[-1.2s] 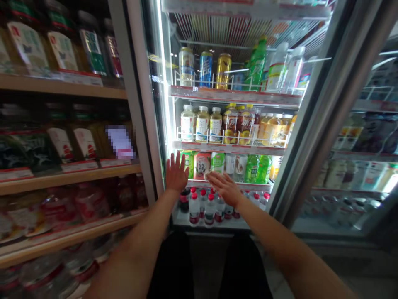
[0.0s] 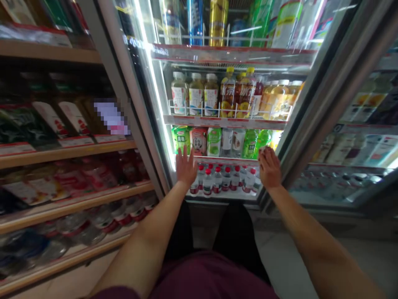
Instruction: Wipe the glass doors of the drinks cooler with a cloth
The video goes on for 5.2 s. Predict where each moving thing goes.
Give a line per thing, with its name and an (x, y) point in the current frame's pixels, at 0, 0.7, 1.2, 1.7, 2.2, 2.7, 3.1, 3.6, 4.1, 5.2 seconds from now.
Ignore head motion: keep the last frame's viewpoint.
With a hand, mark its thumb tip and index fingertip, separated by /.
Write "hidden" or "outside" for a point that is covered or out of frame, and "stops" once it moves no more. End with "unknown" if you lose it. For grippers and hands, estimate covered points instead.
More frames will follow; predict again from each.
small beige cleaning cloth: (264, 154) (229, 150) (193, 152) (182, 152) (207, 148) (235, 137) (255, 137) (276, 127) (241, 122) (171, 102)
left hand: (195, 161)/(193, 149) (194, 170)/(194, 158) (185, 174)/(184, 162) (181, 175)/(179, 161) (186, 164)/(186, 153) (199, 151)/(196, 138) (200, 151)/(198, 138) (197, 148)/(197, 136) (183, 139)/(185, 125) (173, 141)/(170, 127)
right hand: (260, 162)/(257, 153) (229, 163)/(221, 154) (197, 165)/(187, 158) (186, 160)/(176, 153) (211, 155)/(202, 147) (235, 149)/(228, 139) (252, 150)/(248, 139) (267, 140)/(269, 127) (240, 133)/(237, 119) (178, 120)/(165, 110)

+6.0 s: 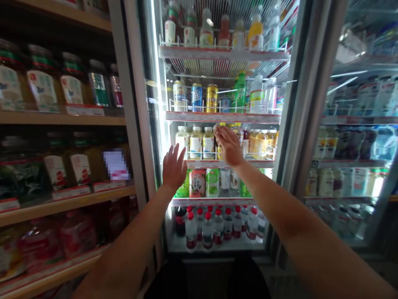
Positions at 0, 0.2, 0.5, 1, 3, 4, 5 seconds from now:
small beige cleaning cloth: (219, 131) (216, 152) (241, 147) (270, 142) (178, 138) (182, 123) (188, 83)
left hand: (185, 162)/(186, 149) (191, 157)/(190, 143) (191, 158)/(190, 145) (192, 158)/(190, 145) (189, 155)/(183, 140) (189, 137)/(191, 124) (194, 98)/(192, 85)
right hand: (219, 146)/(210, 135) (222, 157)/(211, 150) (245, 153)/(236, 144) (267, 153)/(265, 141) (178, 149)/(182, 131) (239, 162)/(237, 149) (251, 142)/(248, 127)

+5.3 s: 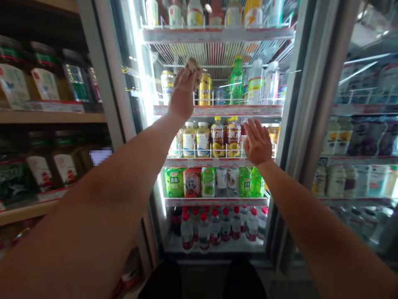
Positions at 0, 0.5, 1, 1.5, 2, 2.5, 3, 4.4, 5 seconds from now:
small beige cleaning cloth: (193, 69) (210, 65) (255, 84) (251, 99) (230, 119) (176, 116) (156, 133) (248, 155) (222, 161)
left hand: (194, 87)/(195, 73) (210, 87)/(218, 68) (245, 99)/(258, 87) (236, 110)/(250, 102) (216, 130)/(232, 124) (173, 134)/(185, 121) (160, 149)/(165, 134) (241, 167)/(253, 160) (219, 175)/(227, 165)
right hand: (247, 139)/(244, 122) (247, 139)/(244, 122) (247, 139)/(244, 123) (247, 139)/(244, 124) (246, 140)/(244, 124) (247, 140)/(244, 126) (247, 143)/(244, 127) (259, 175)/(254, 162) (258, 184)/(255, 172)

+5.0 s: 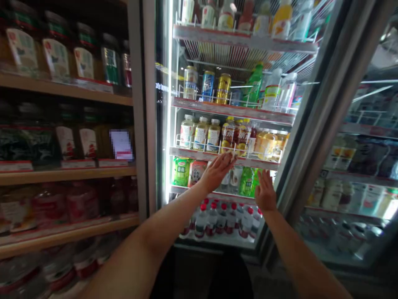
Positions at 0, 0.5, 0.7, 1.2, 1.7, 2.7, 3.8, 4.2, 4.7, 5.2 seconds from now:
small beige cleaning cloth: (230, 158) (200, 167) (177, 155) (176, 178) (192, 174) (259, 187) (269, 196) (242, 201) (213, 199) (190, 207)
left hand: (225, 170)/(235, 162) (193, 174)/(205, 168) (174, 171)/(184, 159) (171, 190)/(181, 175) (191, 186)/(197, 173) (253, 198)/(264, 188) (190, 187)/(191, 175) (185, 194)/(187, 183) (179, 201)/(183, 190) (169, 208)/(179, 194)
right hand: (260, 184)/(260, 172) (259, 187)/(258, 174) (258, 187)/(257, 175) (256, 191)/(257, 177) (253, 200)/(253, 187) (253, 204)/(257, 191) (269, 205)/(270, 199) (243, 210)/(242, 201) (217, 208)/(214, 202) (195, 212)/(190, 205)

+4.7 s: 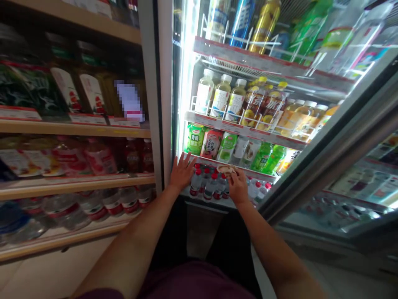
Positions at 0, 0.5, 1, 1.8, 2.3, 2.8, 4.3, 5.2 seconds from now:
small beige cleaning cloth: (226, 169) (203, 174) (188, 168) (202, 164) (218, 154) (248, 164) (290, 156) (240, 144)
left hand: (192, 168)/(196, 157) (182, 172)/(192, 161) (177, 176)/(184, 162) (182, 159)/(185, 146) (191, 157)/(194, 142) (205, 159)/(207, 144) (204, 148)/(209, 135) (191, 146)/(196, 132)
right hand: (230, 178)/(227, 172) (207, 179)/(203, 172) (191, 172)/(185, 168) (203, 167)/(199, 165) (221, 159)/(215, 153) (251, 168)/(245, 164) (295, 161)/(293, 153) (245, 152)/(241, 140)

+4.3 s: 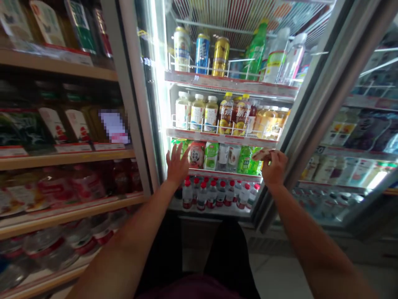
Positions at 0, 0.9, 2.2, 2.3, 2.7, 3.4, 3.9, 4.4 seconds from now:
small beige cleaning cloth: (263, 155) (217, 151) (181, 128) (180, 133) (189, 134) (234, 136) (258, 144) (279, 128)
left hand: (186, 159)/(190, 147) (174, 160)/(177, 146) (168, 150)/(169, 136) (168, 149)/(170, 134) (169, 142)/(171, 127) (190, 137)/(184, 121) (191, 137)/(184, 122) (186, 129)/(185, 115)
right hand: (267, 159)/(264, 153) (222, 157)/(216, 148) (185, 132)/(180, 122) (185, 133)/(179, 126) (193, 135)/(186, 127) (239, 139)/(234, 129) (262, 149)/(259, 138) (276, 137)/(280, 127)

